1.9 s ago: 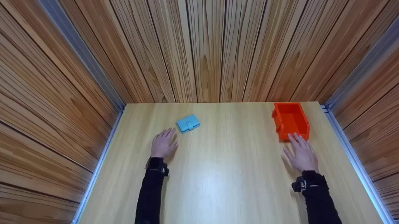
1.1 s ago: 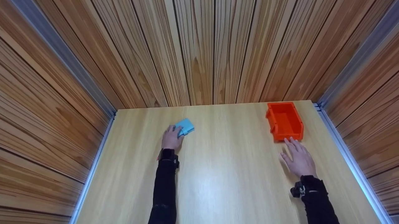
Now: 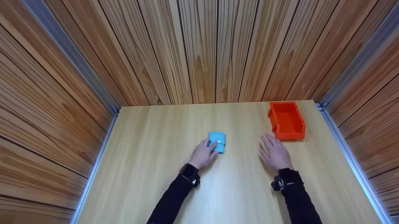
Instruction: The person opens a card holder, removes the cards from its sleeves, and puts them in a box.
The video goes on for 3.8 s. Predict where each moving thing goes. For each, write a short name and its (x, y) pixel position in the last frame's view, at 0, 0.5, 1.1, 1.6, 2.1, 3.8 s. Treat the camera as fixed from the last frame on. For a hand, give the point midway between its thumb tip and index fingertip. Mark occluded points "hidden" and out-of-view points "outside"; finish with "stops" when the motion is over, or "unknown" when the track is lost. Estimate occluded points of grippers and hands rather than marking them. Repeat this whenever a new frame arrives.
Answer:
light blue card holder: (217, 142) (223, 145) (224, 145) (222, 144) (223, 144) (227, 145)
right hand: (264, 144) (250, 145) (243, 145) (227, 144) (230, 144) (244, 148)

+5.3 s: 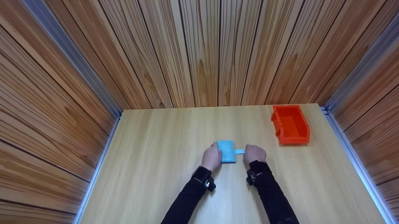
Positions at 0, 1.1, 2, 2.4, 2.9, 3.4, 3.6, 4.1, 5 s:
light blue card holder: (227, 151) (227, 149) (220, 152) stops
left hand: (222, 147) (231, 148) (208, 147) (204, 149) (205, 148) (215, 152) (218, 152) (220, 152) (223, 153)
right hand: (251, 155) (250, 155) (250, 155) (250, 155) (240, 146) (232, 152) stops

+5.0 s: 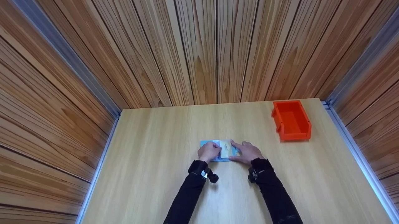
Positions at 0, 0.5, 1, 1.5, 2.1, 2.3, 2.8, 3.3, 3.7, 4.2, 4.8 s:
yellow card: (226, 149) (224, 149) (218, 149) (208, 149) (206, 149) (207, 149) (215, 141) (222, 136) (226, 138) (242, 131) (288, 119)
left hand: (223, 150) (221, 150) (215, 150) (206, 150) (203, 150) (203, 149) (213, 142) (220, 139) (217, 142) (211, 150) (212, 151)
right hand: (233, 150) (233, 151) (233, 151) (234, 151) (234, 150) (234, 149) (233, 140) (231, 138) (235, 139) (251, 131) (296, 119)

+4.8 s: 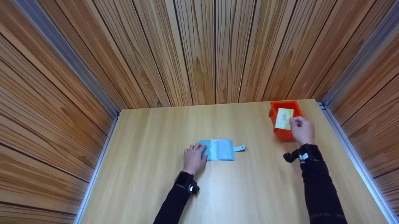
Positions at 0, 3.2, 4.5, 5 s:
yellow card: (284, 119) hidden (287, 129) (287, 129)

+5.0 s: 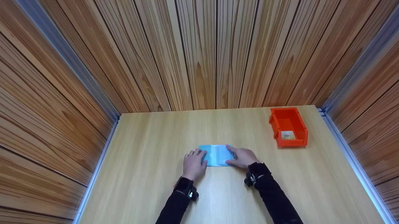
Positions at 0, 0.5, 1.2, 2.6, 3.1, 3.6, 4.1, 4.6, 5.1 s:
blue card: hidden hidden (222, 155) (222, 155) (224, 155) (223, 155) (222, 155) (217, 155) (205, 154)
left hand: (210, 156) (210, 156) (205, 151) (212, 155) (220, 154) (220, 154) (221, 155) (214, 155) (201, 154)
right hand: (229, 154) (228, 155) (219, 148) (233, 155) stops

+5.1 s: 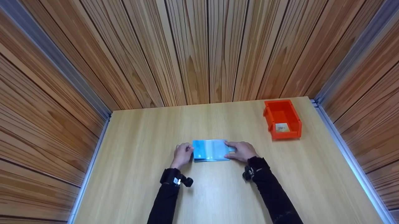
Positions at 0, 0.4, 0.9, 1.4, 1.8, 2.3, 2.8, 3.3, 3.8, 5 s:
blue card: (199, 149) (200, 149) (210, 143) (216, 144) (225, 136) (253, 121) (287, 120) (286, 126) (282, 128) (282, 127)
left hand: (196, 149) (196, 149) (206, 144) (210, 145) (204, 149) stops
right hand: (228, 150) (228, 149) (225, 143) (224, 145) (233, 137) (261, 122) (294, 122) (291, 128) (287, 130) (233, 141)

